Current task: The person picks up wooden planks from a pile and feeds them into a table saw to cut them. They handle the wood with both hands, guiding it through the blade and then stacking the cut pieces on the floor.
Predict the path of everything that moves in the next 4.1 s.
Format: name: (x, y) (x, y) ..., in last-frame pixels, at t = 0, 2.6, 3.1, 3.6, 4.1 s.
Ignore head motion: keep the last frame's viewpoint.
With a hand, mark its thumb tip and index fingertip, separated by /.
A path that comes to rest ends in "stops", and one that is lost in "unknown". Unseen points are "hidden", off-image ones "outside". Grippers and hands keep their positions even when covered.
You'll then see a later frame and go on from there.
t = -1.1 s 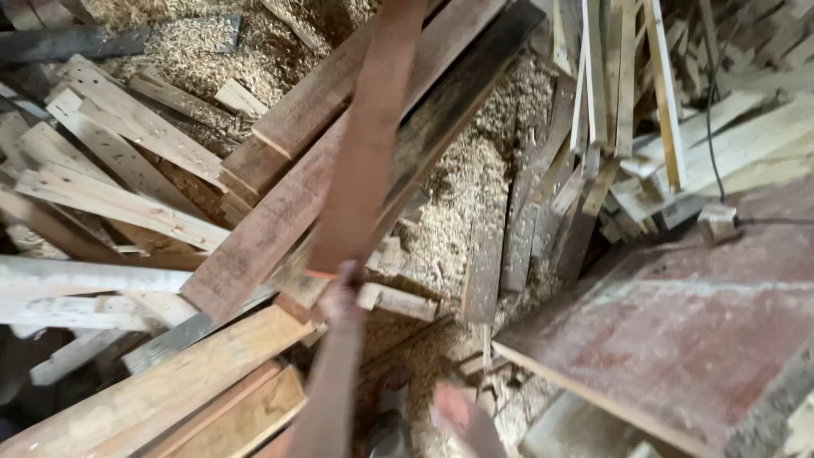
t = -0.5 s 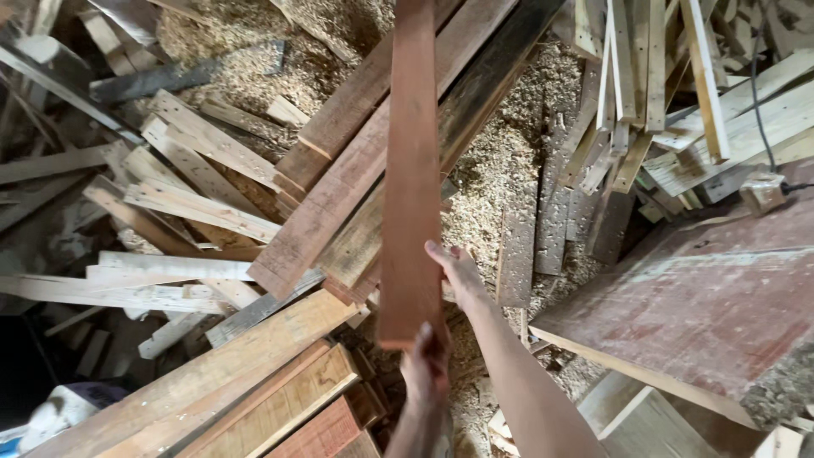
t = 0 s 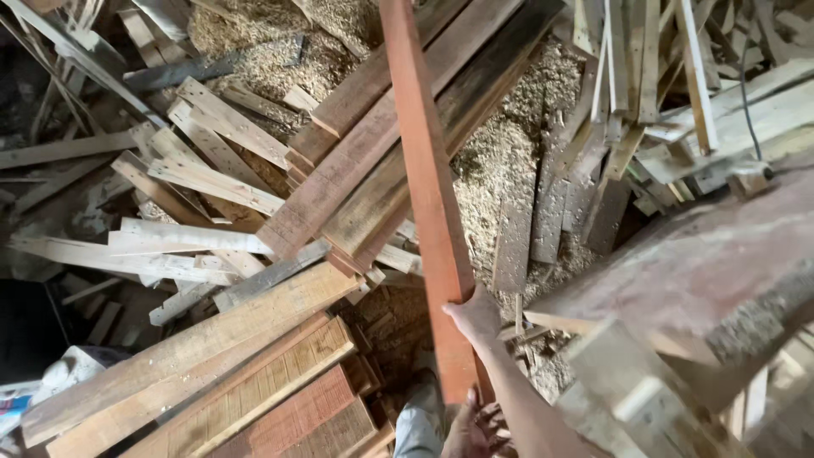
long reddish-brown plank: (430, 191) hidden hidden hidden outside

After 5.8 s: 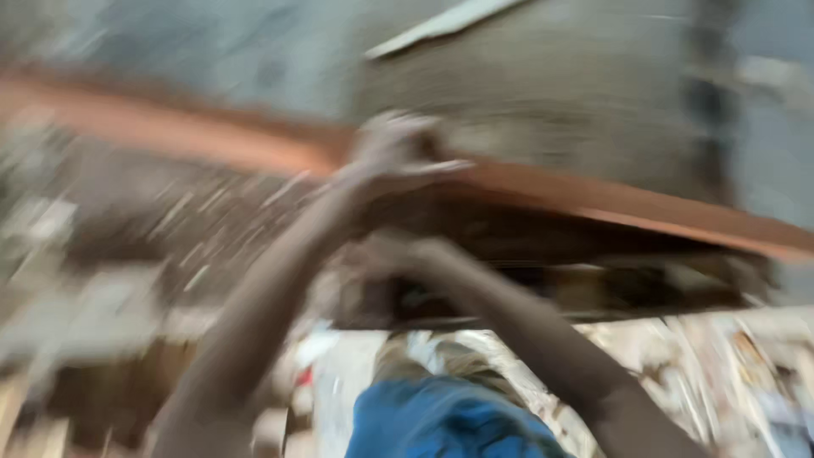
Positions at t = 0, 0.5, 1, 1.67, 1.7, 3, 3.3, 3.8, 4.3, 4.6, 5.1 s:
long reddish-brown plank: (407, 165) (325, 211) (326, 244) (343, 277) (342, 274) (333, 260) (332, 266) (349, 265) (339, 264) (339, 263) (335, 268)
left hand: (463, 176)/(433, 163) (292, 242)/(242, 223) (296, 271)/(259, 256) (325, 296)/(273, 287) (324, 293)/(273, 285) (286, 250)/(272, 268) (298, 258)/(270, 263) (305, 264)/(272, 271) (302, 244)/(279, 256) (299, 241)/(281, 267) (300, 239)/(274, 272)
right hand: (317, 247)/(320, 226) (420, 230)/(464, 196) (435, 243)/(462, 212) (450, 260)/(482, 235) (452, 257)/(484, 231) (421, 217)/(438, 196) (418, 223)/(441, 208) (425, 223)/(444, 207) (436, 220)/(454, 204) (440, 214)/(456, 199) (448, 211)/(463, 201)

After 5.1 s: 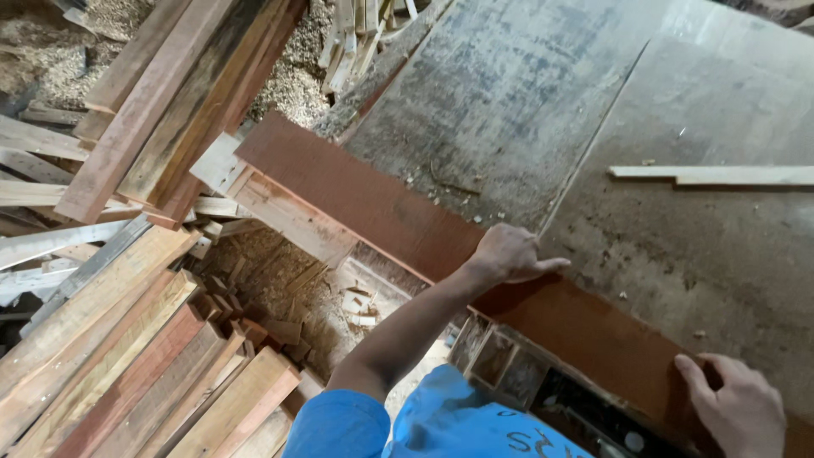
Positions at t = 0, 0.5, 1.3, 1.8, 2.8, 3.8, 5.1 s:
long reddish-brown plank: (547, 305) (567, 322) (552, 310) (627, 357) (722, 404) (643, 312) (643, 289)
sliding saw table with wooden fence: (598, 184) (598, 184) (598, 184) (598, 184) (636, 171) (624, 158) (625, 155)
left hand: (569, 271)/(522, 270) (566, 260)/(532, 261) (539, 256)/(501, 251) outside/(760, 413) outside/(801, 399) outside/(786, 359) outside/(796, 346)
right hand: (684, 365)/(703, 371) (674, 366)/(686, 364) (667, 361)/(682, 371) outside outside outside outside

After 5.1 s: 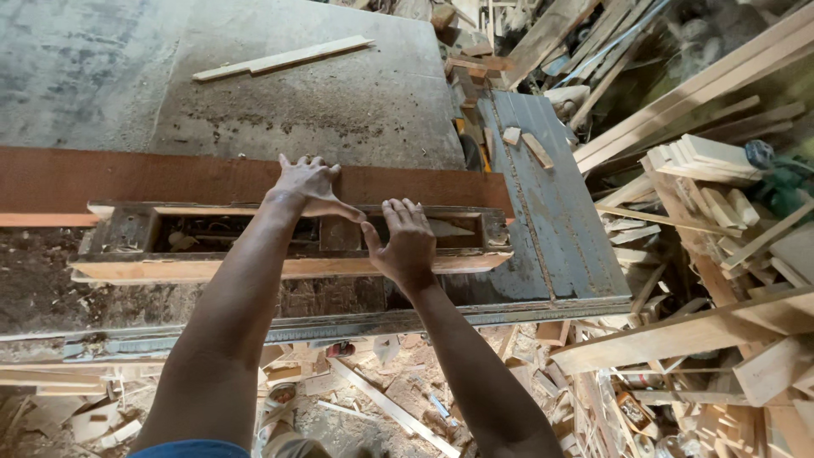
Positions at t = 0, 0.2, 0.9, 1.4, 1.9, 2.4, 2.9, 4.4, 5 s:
long reddish-brown plank: (191, 182) (196, 179) (197, 173) (197, 169) (196, 164) (197, 160) (198, 159) (199, 150) (201, 147)
sliding saw table with wooden fence: (203, 108) (204, 106) (203, 100) (203, 97) (203, 96) stops
left hand: (364, 229)/(340, 177) (365, 227)/(340, 175) (365, 221)/(340, 171) (364, 219)/(340, 170) (364, 215)/(340, 167) (363, 212)/(339, 164) (363, 208)/(340, 160) (364, 200)/(341, 154) (363, 196)/(339, 152)
right hand: (364, 233)/(386, 211) (366, 231)/(386, 209) (365, 225)/(385, 204) (365, 222)/(385, 200) (366, 218)/(385, 198) (366, 215)/(384, 194) (367, 211)/(385, 190) (366, 203)/(383, 183) (365, 198)/(383, 179)

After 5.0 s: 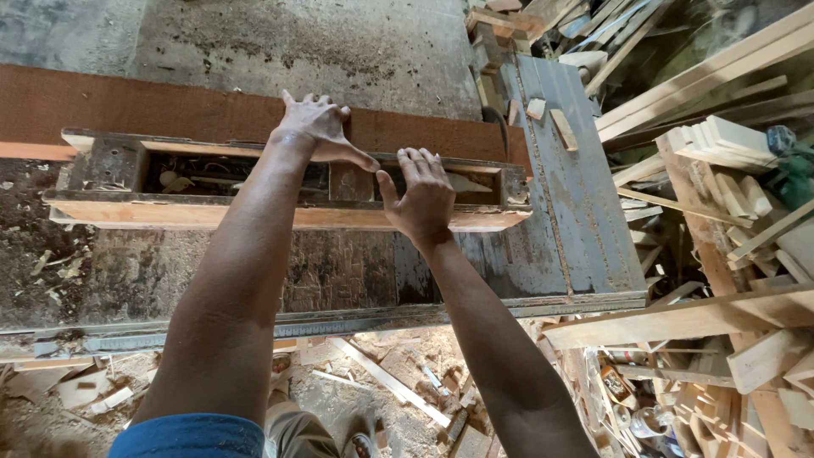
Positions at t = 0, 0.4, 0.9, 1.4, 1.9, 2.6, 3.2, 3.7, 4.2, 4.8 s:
long reddish-brown plank: (184, 112) (187, 107) (189, 100) (176, 84) (154, 115) (109, 195) outside outside outside (38, 195)
sliding saw table with wooden fence: (191, 41) (196, 37) (200, 31) (197, 10) (193, 27) (175, 74) (162, 84) stops
left hand: (377, 179)/(349, 123) (376, 171)/(349, 116) (377, 165)/(349, 110) (379, 155)/(348, 104) (378, 183)/(345, 130) (385, 257)/(350, 186) (335, 243)/(318, 173) outside outside outside
right hand: (380, 182)/(400, 159) (380, 178)/(400, 155) (382, 172)/(400, 149) (381, 166)/(404, 136) (382, 194)/(405, 161) (382, 267)/(410, 232) (347, 214)/(372, 220) (151, 199)/(191, 178) (156, 205)/(194, 179) (98, 197)/(182, 179)

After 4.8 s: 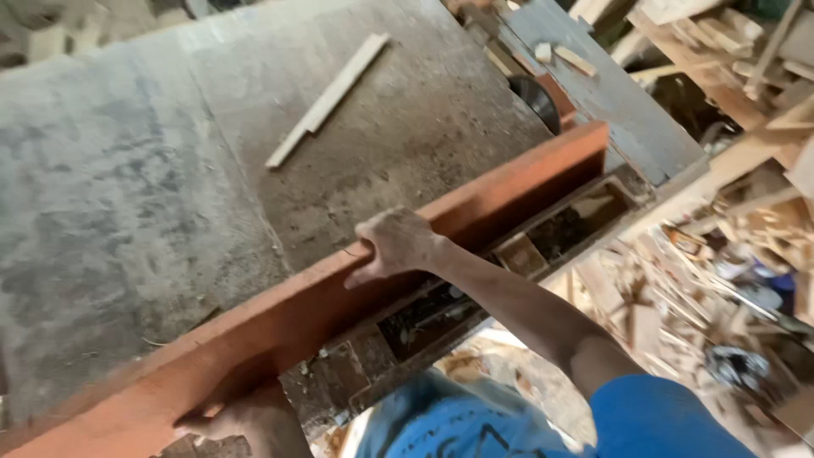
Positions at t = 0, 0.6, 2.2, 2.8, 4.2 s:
long reddish-brown plank: (293, 318) (470, 344) (627, 323) (570, 242) (459, 291)
left hand: (179, 429)/(215, 384) outside (617, 371)/(553, 376) (534, 277)/(501, 271) (466, 271)/(434, 278)
right hand: (351, 296)/(379, 256) (542, 350)/(570, 260) (515, 340)/(514, 305) (624, 255)/(605, 223) (497, 263)/(496, 243)

